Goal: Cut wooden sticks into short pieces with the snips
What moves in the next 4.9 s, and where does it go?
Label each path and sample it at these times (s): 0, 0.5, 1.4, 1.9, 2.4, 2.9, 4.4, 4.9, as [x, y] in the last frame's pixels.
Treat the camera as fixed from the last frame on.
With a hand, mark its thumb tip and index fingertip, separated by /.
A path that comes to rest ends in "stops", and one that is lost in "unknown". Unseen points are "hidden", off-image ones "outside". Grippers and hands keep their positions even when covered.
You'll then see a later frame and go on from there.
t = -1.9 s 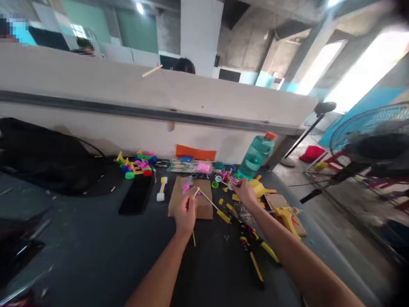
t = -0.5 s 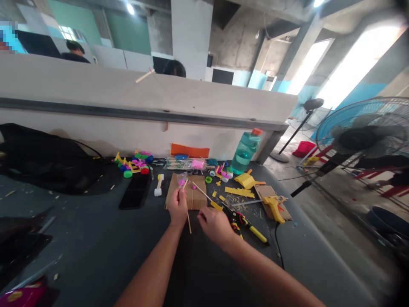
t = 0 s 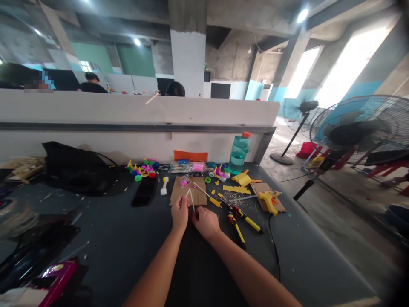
right hand: [196, 214]/[197, 215] [197, 210]/[198, 213] stops

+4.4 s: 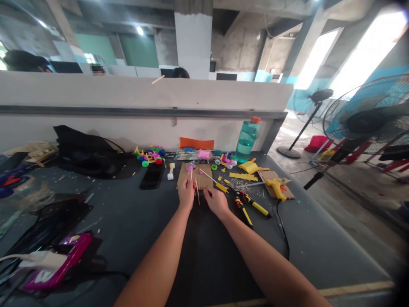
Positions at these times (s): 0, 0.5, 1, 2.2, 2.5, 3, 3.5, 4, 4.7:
short wooden stick: [192, 177] [196, 176] [194, 174] [195, 177] [219, 198] [222, 203] [221, 204] [222, 204] [224, 207]
left hand: [191, 179]/[195, 183] [196, 180]/[196, 183] [194, 179]/[197, 183] [196, 182]/[199, 188] [218, 201]/[218, 209] [219, 204]/[222, 209] [219, 204]/[221, 211] [218, 205]/[222, 210] [222, 207]/[223, 214]
right hand: [206, 190]/[206, 198] [205, 191]/[205, 197] [206, 190]/[205, 196] [218, 201]/[213, 198] [226, 198]/[222, 195] [228, 199]/[227, 201] [228, 199]/[227, 203] [228, 200]/[227, 202] [227, 205]/[226, 205]

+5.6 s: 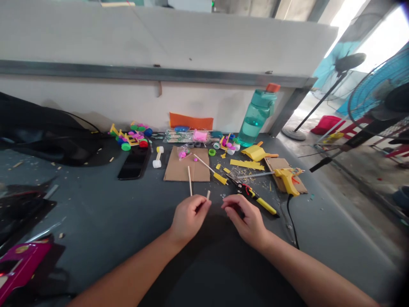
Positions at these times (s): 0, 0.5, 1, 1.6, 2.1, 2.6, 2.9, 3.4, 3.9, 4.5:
short wooden stick: [208, 196] [182, 178] [174, 175] [196, 189] [206, 197] [206, 201] stops
longer wooden stick: [190, 182] [190, 182] [190, 182] [213, 183] [213, 189] [215, 188] [214, 187] [214, 187] [218, 185] [217, 187]
left hand: [210, 202]/[209, 209] [181, 182]/[181, 191] [176, 181]/[178, 177] [199, 192]/[201, 193] [207, 199]/[204, 204] [207, 202]/[210, 211] [207, 203]/[208, 213] [209, 208]/[209, 215] [207, 206]/[207, 214] [207, 209]/[210, 212]
right hand: [228, 209]/[224, 202] [231, 208]/[224, 201] [192, 193]/[196, 195] [205, 190]/[206, 194] [207, 194]/[208, 194] [209, 193]/[209, 196] [207, 195]/[207, 197] [209, 195]/[208, 196] [209, 196]/[208, 196] [211, 193]/[210, 194]

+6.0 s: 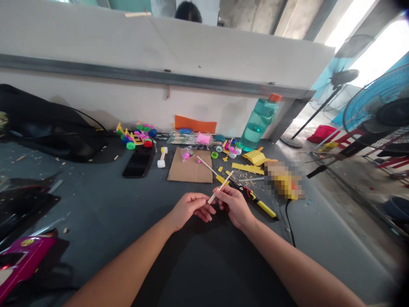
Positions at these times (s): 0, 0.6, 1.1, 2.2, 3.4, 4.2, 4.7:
short wooden stick: [211, 200] [213, 197] [200, 187] [192, 181] [195, 183] stops
longer wooden stick: [221, 187] [223, 189] [205, 173] [199, 171] [205, 175] stops
yellow and black snips: [248, 194] [248, 194] [248, 194] [221, 205] stops
left hand: [208, 200]/[215, 203] [212, 200]/[217, 196] [203, 191]/[205, 194] [190, 185]/[195, 188] [194, 186]/[197, 192] [194, 187]/[197, 186] [195, 185]/[197, 190]
right hand: [216, 192]/[214, 192] [212, 198]/[210, 198] [222, 183]/[222, 180] [226, 217]/[222, 210] [226, 219]/[219, 214] [226, 219]/[220, 214] [225, 216]/[219, 209]

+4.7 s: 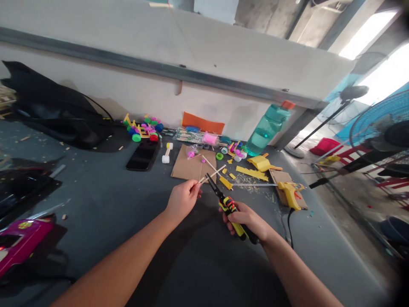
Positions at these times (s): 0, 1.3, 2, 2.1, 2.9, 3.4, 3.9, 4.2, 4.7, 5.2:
longer wooden stick: [213, 174] [223, 182] [215, 187] [216, 186] [216, 181] [219, 182] [204, 180] [196, 182] [199, 179] [200, 179]
yellow and black snips: [229, 208] [231, 196] stops
left hand: [200, 185]/[201, 190] [209, 197]/[211, 205] [139, 154]/[133, 150] [144, 157]/[139, 153] [157, 153]/[135, 138] [175, 160]/[172, 146] [204, 193]/[211, 189] [203, 191]/[205, 195] [205, 195]/[206, 193] [205, 194]/[204, 197]
right hand: [229, 219]/[222, 211] [206, 183]/[197, 190] [204, 185]/[197, 194] [204, 184]/[197, 194] [202, 184]/[195, 195] [205, 184]/[197, 194] [199, 194]/[199, 200] [195, 206]/[196, 209] [198, 199]/[196, 203] [200, 200]/[198, 210]

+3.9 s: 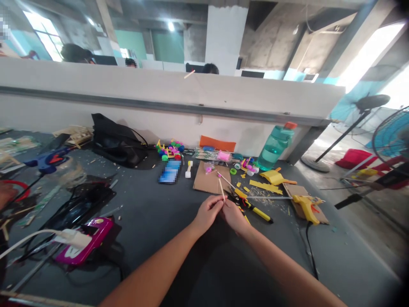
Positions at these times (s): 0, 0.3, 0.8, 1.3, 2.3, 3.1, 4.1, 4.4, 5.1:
longer wooden stick: [222, 190] [215, 192] [217, 189] [218, 189] [226, 200] [226, 201] [227, 203] [226, 201] [213, 189]
left hand: [222, 200]/[228, 197] [221, 199]/[223, 202] [223, 202]/[224, 202] [223, 202]/[222, 204] [225, 206]/[229, 203] [224, 207]/[223, 207] [223, 204]/[224, 206] [224, 207]/[225, 206] [217, 197]/[217, 196]
right hand: [218, 202]/[218, 207] [215, 212]/[216, 214] [217, 205]/[216, 210] [219, 206]/[218, 216] [224, 210]/[221, 208] [223, 213]/[218, 213] [220, 210]/[218, 214] [223, 211]/[220, 216] [219, 207]/[217, 210]

